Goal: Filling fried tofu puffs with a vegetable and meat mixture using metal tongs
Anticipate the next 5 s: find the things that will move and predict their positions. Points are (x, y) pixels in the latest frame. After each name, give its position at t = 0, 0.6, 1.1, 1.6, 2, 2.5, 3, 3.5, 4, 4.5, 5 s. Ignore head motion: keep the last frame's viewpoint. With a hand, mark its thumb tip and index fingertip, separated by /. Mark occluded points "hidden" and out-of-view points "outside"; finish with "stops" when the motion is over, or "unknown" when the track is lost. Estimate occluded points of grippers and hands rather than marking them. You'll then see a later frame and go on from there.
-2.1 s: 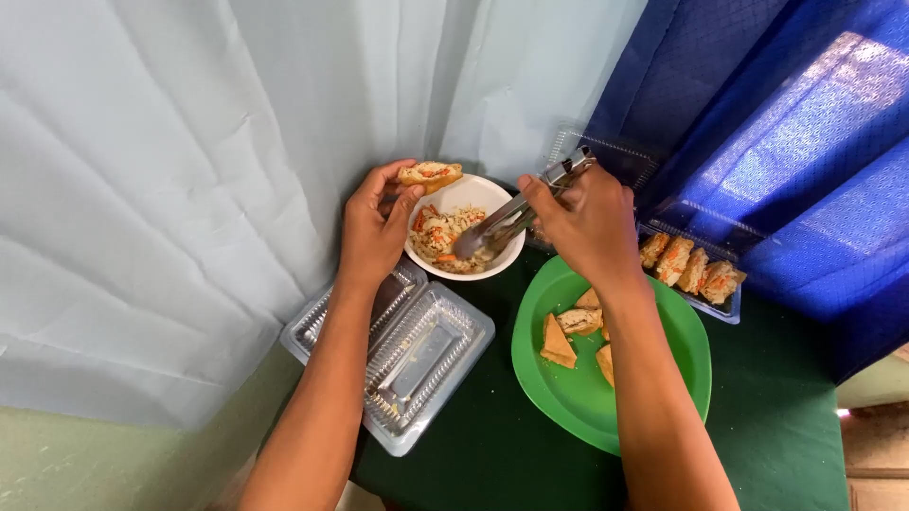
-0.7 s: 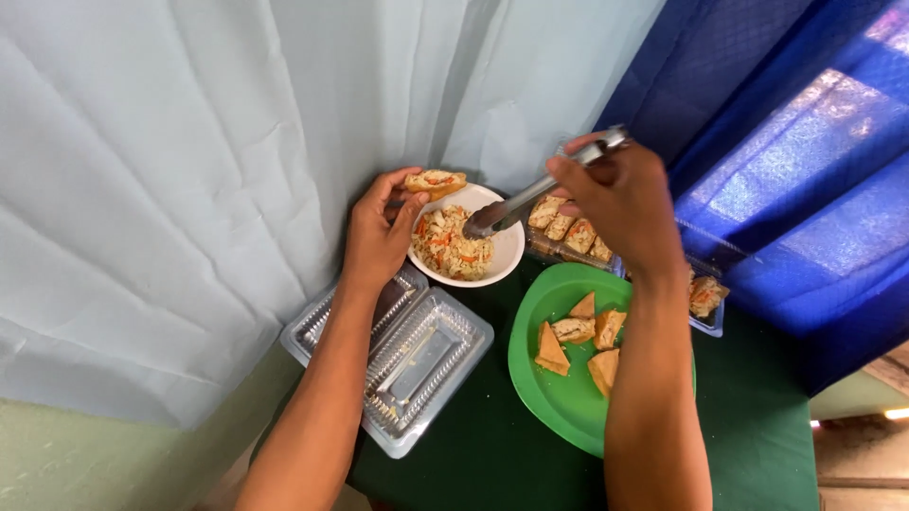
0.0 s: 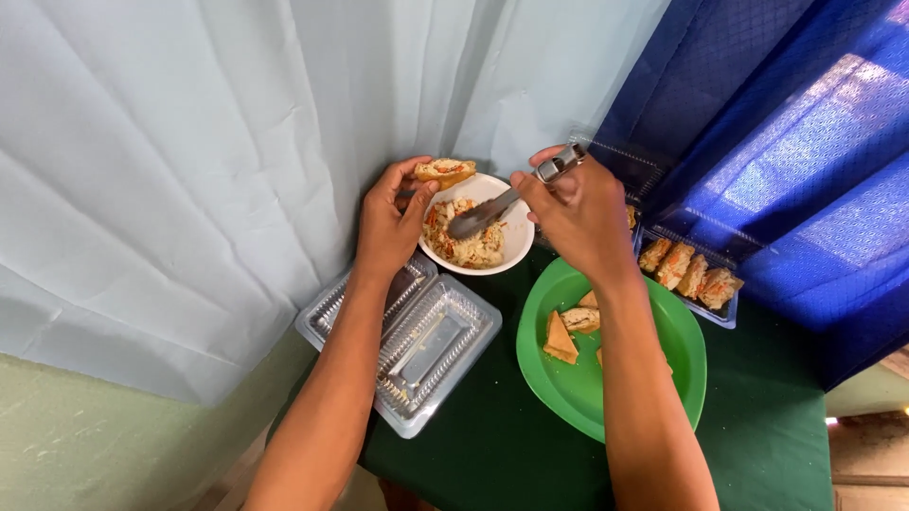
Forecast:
metal tongs: (514, 194) (546, 182) (581, 173) (527, 198) (554, 184) (531, 197) (579, 163) (575, 161) (574, 157) (581, 169) (525, 198)
stuffed fried tofu puff: (445, 172) (443, 171) (444, 171) (444, 172) (445, 174) (448, 176) (457, 192) (457, 191) (457, 189) (448, 177) (448, 178)
left hand: (432, 180)/(429, 157) (433, 180)/(428, 158) (432, 181)/(427, 158) (433, 182)/(426, 158) (433, 184)/(427, 160) (434, 186)/(427, 161) (451, 211)/(449, 179) (450, 209)/(447, 181) (449, 208)/(447, 179) (436, 194)/(432, 167) (437, 192)/(431, 167)
right hand: (519, 181)/(532, 169) (548, 173)/(565, 164) (593, 155)/(601, 152) (528, 190)/(540, 178) (562, 176)/(576, 168) (530, 194)/(536, 182) (598, 150)/(610, 139) (595, 154)/(607, 135) (594, 145)/(603, 133) (599, 150)/(612, 148) (529, 191)/(538, 180)

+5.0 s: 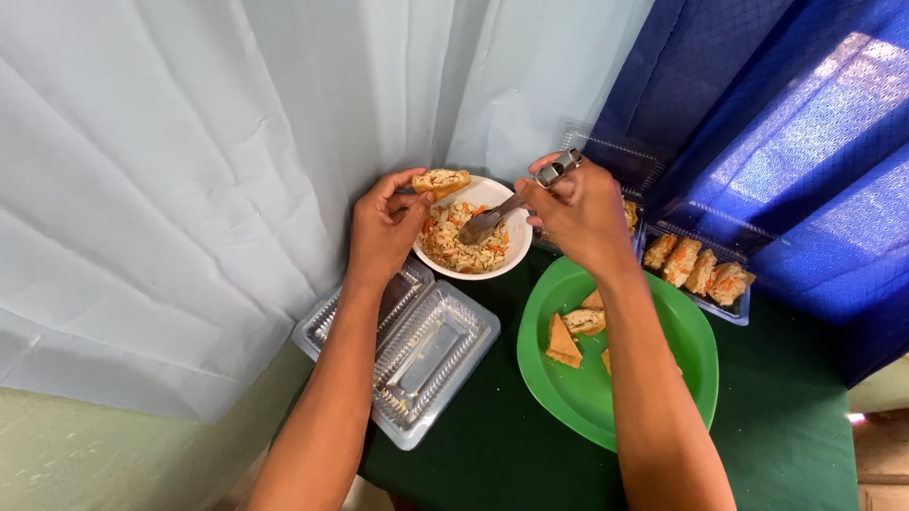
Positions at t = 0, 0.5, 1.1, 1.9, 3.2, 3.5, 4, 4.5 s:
metal tongs: (518, 199) (585, 154) (566, 150) (542, 180) (569, 161) (556, 169) (574, 159) (546, 168)
stuffed fried tofu puff: (440, 182) (444, 187) (446, 194) (437, 180) (451, 201) stops
left hand: (430, 197)/(423, 171) (439, 205)/(435, 175) (442, 212)/(437, 180) (424, 199)/(418, 172) (445, 216)/(446, 187) stops
right hand: (522, 191)/(531, 180) (607, 132)/(616, 128) (593, 135)/(603, 125) (548, 168)/(561, 159) (603, 137)/(605, 130) (592, 144)/(587, 148) (613, 133)/(609, 134) (576, 141)/(579, 142)

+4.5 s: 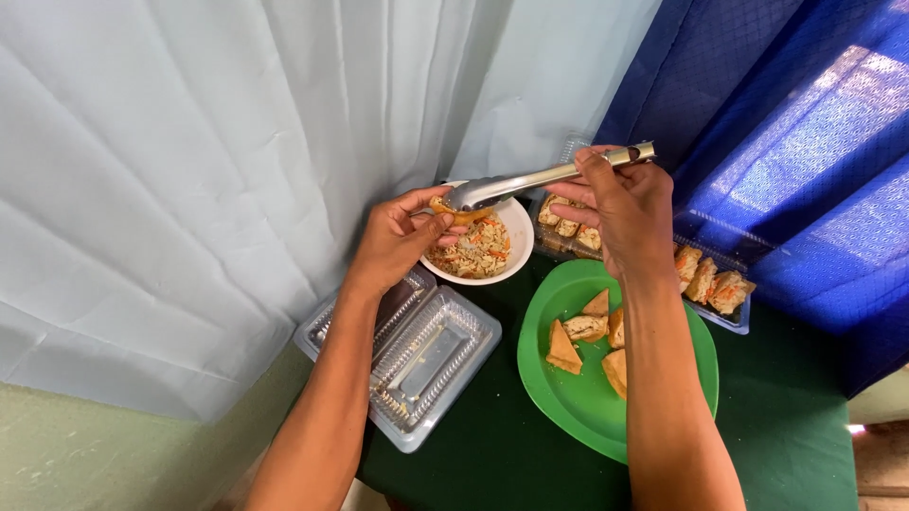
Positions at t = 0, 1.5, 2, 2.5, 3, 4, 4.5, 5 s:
metal tongs: (548, 176) (511, 219) (510, 198) (543, 186) (541, 194) (566, 170) (562, 164) (532, 178)
stuffed fried tofu puff: (459, 210) (439, 186) (439, 187) (440, 188) (443, 191) (456, 206) (453, 200) (440, 196)
left hand: (452, 220)/(452, 192) (424, 199)/(421, 175) (425, 198)/(420, 175) (425, 198)/(422, 175) (430, 207)/(425, 179) (446, 224)/(447, 195) (441, 214)/(443, 186) (441, 207)/(435, 175)
right hand: (578, 149)/(580, 151) (517, 194)/(525, 201) (509, 187)/(532, 179) (546, 174)/(560, 162) (545, 184)/(560, 172) (590, 155)/(602, 138) (604, 145)/(598, 150) (565, 155)/(560, 173)

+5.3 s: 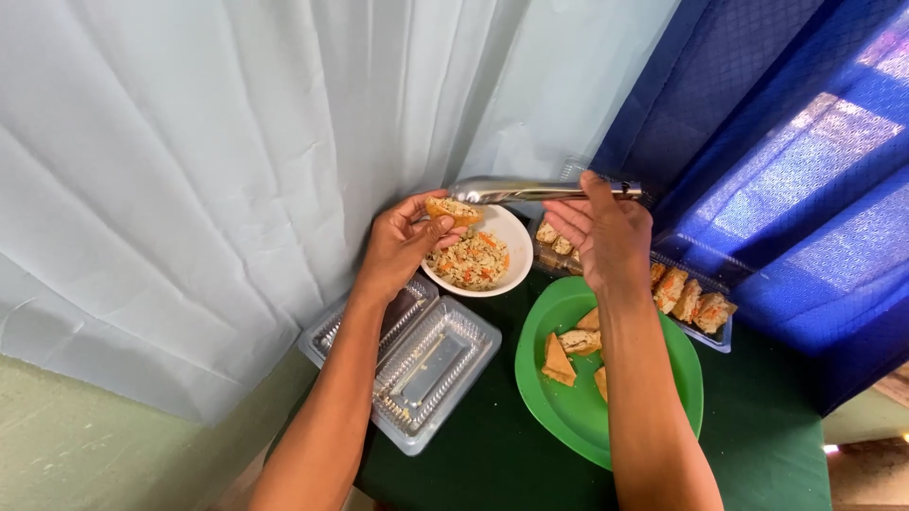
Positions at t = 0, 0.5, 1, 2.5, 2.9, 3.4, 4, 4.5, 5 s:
metal tongs: (545, 192) (550, 202) (561, 186) (546, 197) (606, 192) (546, 227) (474, 267) (529, 212) (534, 183)
stuffed fried tofu puff: (453, 212) (448, 213) (455, 213) (447, 210) (451, 206) hidden hidden (456, 228) (468, 185)
left hand: (451, 221)/(446, 194) (450, 220)/(446, 196) (455, 224)/(451, 198) (452, 221)/(448, 195) (447, 221)/(445, 194) (444, 238)/(431, 241) (420, 270)/(402, 244) (455, 241)/(452, 218) (467, 196)/(466, 176)
right hand: (580, 173)/(570, 189) (579, 183)/(574, 198) (597, 166)/(589, 181) (580, 179)/(573, 195) (628, 169)/(621, 179) (521, 220)/(538, 212) (530, 249)/(539, 251) (535, 183)/(545, 191) (539, 161)/(544, 168)

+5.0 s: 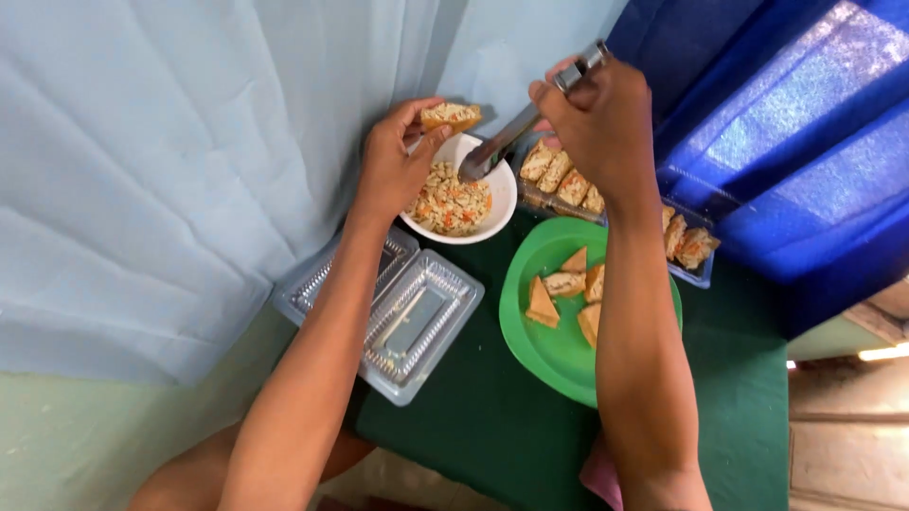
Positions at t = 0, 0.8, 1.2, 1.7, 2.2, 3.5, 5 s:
metal tongs: (530, 115) (606, 118) (555, 105) (530, 130) (532, 156) (468, 155) (480, 162)
stuffed fried tofu puff: (450, 116) (445, 120) (437, 120) (432, 120) stops
left hand: (449, 130)/(448, 105) (444, 133)/(441, 108) (434, 132)/(429, 106) (434, 132)/(425, 103) (431, 134)/(423, 106) stops
right hand: (536, 87)/(543, 96) (619, 93)/(628, 94) (570, 79)/(586, 88) (538, 110)/(557, 105) (537, 136)/(556, 138) (483, 145)/(493, 129) (485, 143)/(498, 138)

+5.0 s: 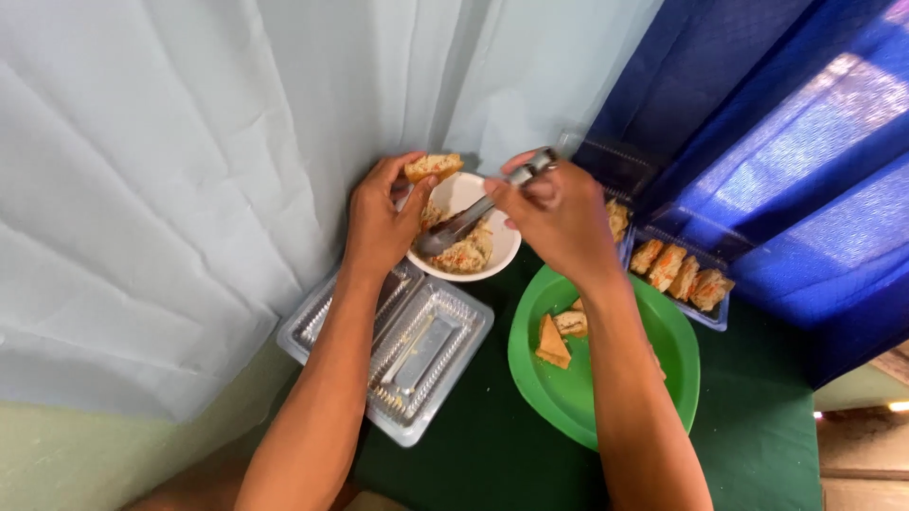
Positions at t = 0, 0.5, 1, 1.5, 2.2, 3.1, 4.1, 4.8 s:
metal tongs: (484, 204) (482, 184) (529, 192) (506, 189) (532, 163) (514, 180) (522, 183) (511, 182)
right hand: (489, 187)/(502, 181) (483, 186)/(500, 170) (534, 169)/(551, 167) (516, 173)/(522, 173) (542, 139)/(553, 135) (524, 175)/(538, 161) (521, 191)/(532, 166) (518, 183)/(528, 165)

